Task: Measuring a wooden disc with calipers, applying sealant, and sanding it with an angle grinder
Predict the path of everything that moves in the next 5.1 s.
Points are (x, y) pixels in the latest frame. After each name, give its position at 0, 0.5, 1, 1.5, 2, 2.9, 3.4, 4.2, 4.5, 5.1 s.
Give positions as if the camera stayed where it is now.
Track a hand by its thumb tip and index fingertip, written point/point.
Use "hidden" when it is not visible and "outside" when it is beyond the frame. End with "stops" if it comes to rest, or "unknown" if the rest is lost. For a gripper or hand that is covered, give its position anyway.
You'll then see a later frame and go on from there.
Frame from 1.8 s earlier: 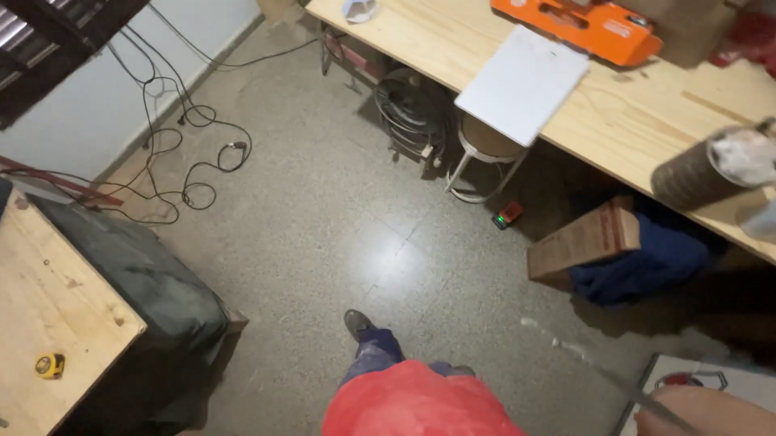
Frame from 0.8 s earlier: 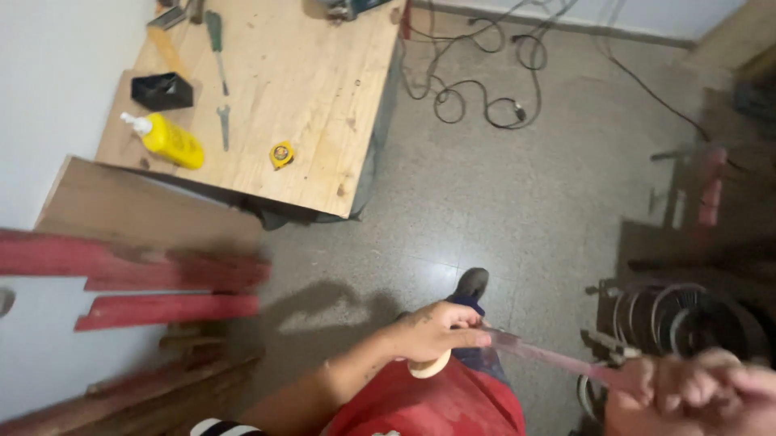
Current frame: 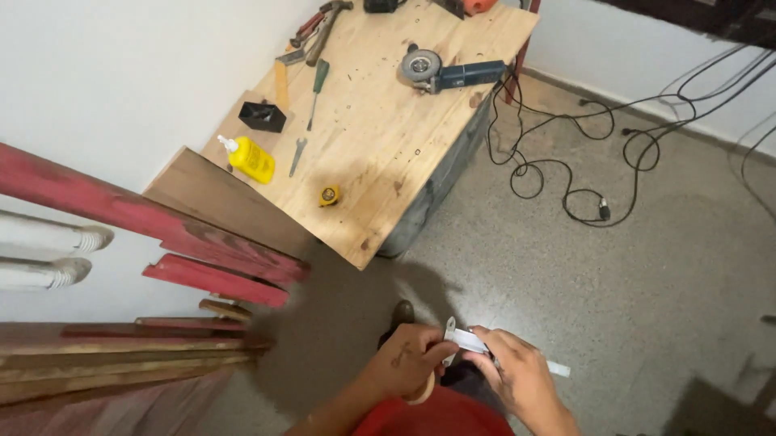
metal vernier calipers: (475, 344) (461, 260) (424, 253) (404, 248) (401, 248) (399, 261) (435, 272) (449, 275) (505, 246) (507, 233)
round wooden disc: (422, 388) (365, 270) (384, 243) (372, 240) (365, 243) (363, 256) (378, 246) (403, 266) (386, 303) (418, 235)
left hand: (457, 341)/(439, 367) (375, 220)/(387, 246) (373, 247)/(389, 229) (361, 242)/(377, 231) (352, 246)/(364, 238) (348, 262)/(364, 245) (362, 253)/(383, 227) (388, 272)/(400, 255) (380, 301)/(404, 292) (399, 237)/(423, 213)
right hand: (465, 356)/(472, 331) (461, 288)/(475, 279) (424, 273)/(438, 255) (411, 266)/(434, 244) (406, 266)/(422, 252) (399, 276)/(419, 264) (433, 290)/(456, 280) (451, 290)/(475, 280) (497, 270)/(536, 264) (501, 258)/(545, 250)

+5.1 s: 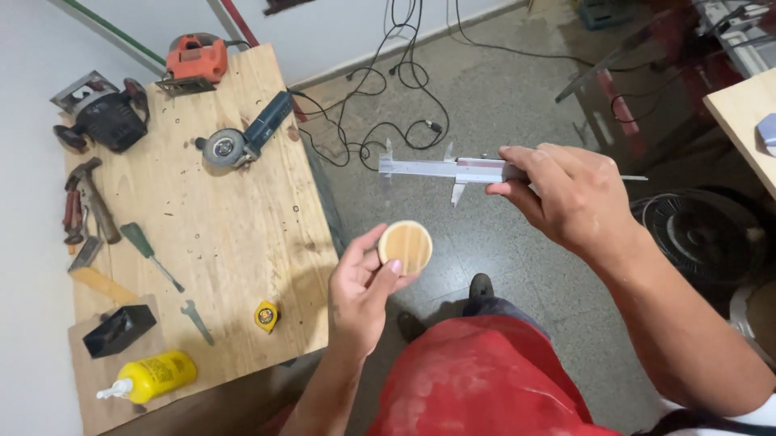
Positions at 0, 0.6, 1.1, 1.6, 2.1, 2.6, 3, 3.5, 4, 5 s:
metal vernier calipers: (473, 171) (473, 178) (467, 182) (470, 187) (468, 189) (466, 192) (475, 197) (522, 182) (545, 196) (579, 132)
round wooden disc: (405, 247) (407, 226) (409, 226) (421, 227) (423, 228) (419, 229) (428, 232) (452, 251) (466, 263) (566, 131)
left hand: (399, 263)/(386, 230) (399, 245)/(383, 207) (402, 246)/(387, 210) (414, 245)/(401, 206) (413, 245)/(403, 211) (411, 248)/(399, 213) (420, 249)/(410, 214) (444, 258)/(442, 233) (459, 250)/(465, 244) (576, 130)/(565, 94)
right hand: (490, 189)/(508, 154) (490, 190)/(506, 166) (486, 191)/(507, 172) (486, 195)/(506, 178) (486, 198)/(505, 181) (485, 201)/(502, 184) (492, 206)/(510, 188) (535, 199)/(558, 182) (552, 210)/(547, 202) (577, 143)/(584, 131)

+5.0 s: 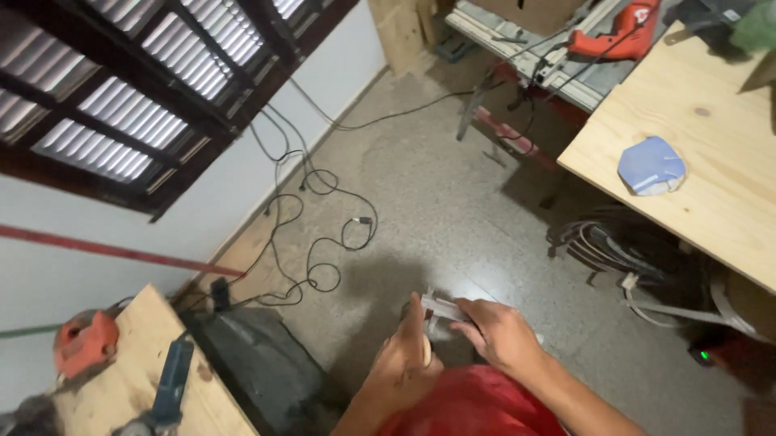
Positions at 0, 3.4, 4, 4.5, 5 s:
metal vernier calipers: (449, 310) hidden hidden outside outside
round wooden disc: (426, 351) outside outside outside outside
left hand: (431, 359)/(412, 292) outside outside outside outside

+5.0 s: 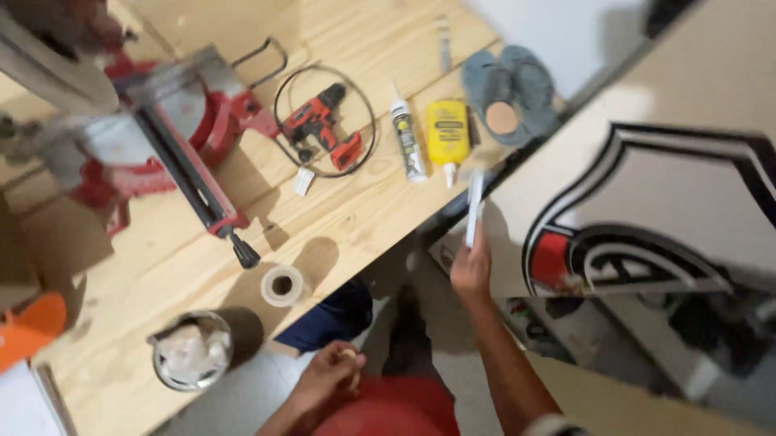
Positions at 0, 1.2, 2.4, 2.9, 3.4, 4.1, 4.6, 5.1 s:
metal vernier calipers: (474, 212) (471, 125) (476, 155) (476, 155) (476, 155) hidden hidden hidden
round wooden disc: (350, 367) hidden (354, 265) (327, 354) (376, 420) outside outside outside
sealant cartridge: (407, 142) (400, 141) (410, 259) (396, 379) outside outside outside outside
white plastic cartridge nozzle: (394, 91) (404, 85) (402, 169) (396, 295) (473, 377) (514, 409) outside outside
left hand: (364, 356)/(357, 355) (421, 134)/(408, 139) (340, 263)/(358, 268) (332, 370)/(321, 338) (374, 430)/(367, 392) outside outside outside
right hand: (467, 242)/(477, 220) (471, 157)/(472, 141) (396, 277)/(391, 254) (364, 418)/(366, 366) outside/(411, 414) outside outside outside

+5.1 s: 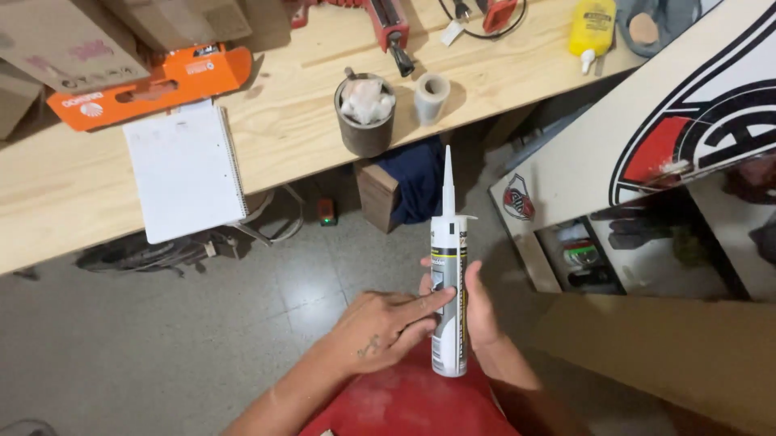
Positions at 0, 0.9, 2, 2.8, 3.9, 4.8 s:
round wooden disc: (426, 283) (269, 330) (298, 430) (295, 394) (313, 388) (282, 166)
sealant cartridge: (449, 297) (327, 385) (415, 296) (379, 303) (402, 350) (430, 222)
white plastic cartridge nozzle: (449, 182) (300, 266) (425, 230) (417, 238) (424, 236) (393, 197)
left hand: (432, 325)/(452, 294) (272, 272)/(313, 254) (336, 408)/(333, 333) (323, 344)/(327, 327) (330, 348)/(336, 365) (276, 163)/(267, 157)
right hand: (478, 265)/(423, 266) (333, 368)/(315, 398) (441, 262)/(403, 267) (403, 270)/(379, 274) (376, 346)/(390, 313) (407, 237)/(437, 205)

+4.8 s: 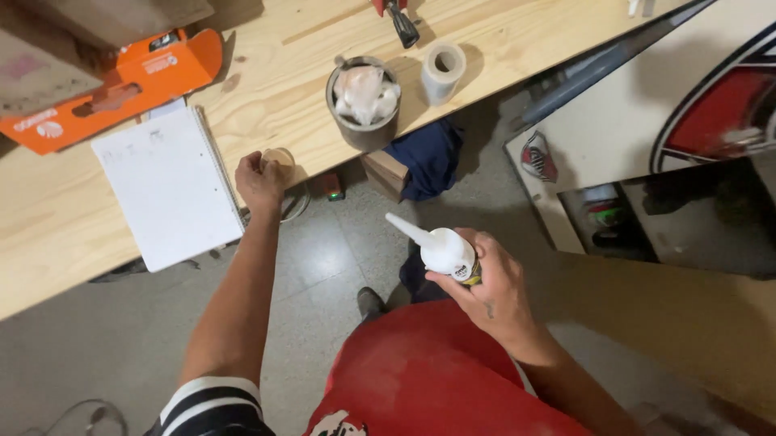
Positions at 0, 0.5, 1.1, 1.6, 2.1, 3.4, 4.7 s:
sealant cartridge: (453, 257) (435, 207) (380, 224) (358, 253) (344, 300) (415, 370) (440, 368)
white plastic cartridge nozzle: (409, 229) (370, 201) (301, 208) (272, 234) (239, 295) (364, 419) (410, 397)
left hand: (270, 165)/(259, 159) (367, 192)/(346, 145) (336, 191)/(315, 180) (304, 223)/(269, 225) (279, 287)/(252, 278) (428, 416)/(389, 361) (479, 411)/(449, 368)
right hand: (428, 274)/(461, 236) (430, 231)/(431, 189) (384, 247)/(383, 202) (358, 281)/(355, 231) (345, 328)/(345, 276) (418, 414)/(408, 352) (462, 423)/(458, 400)

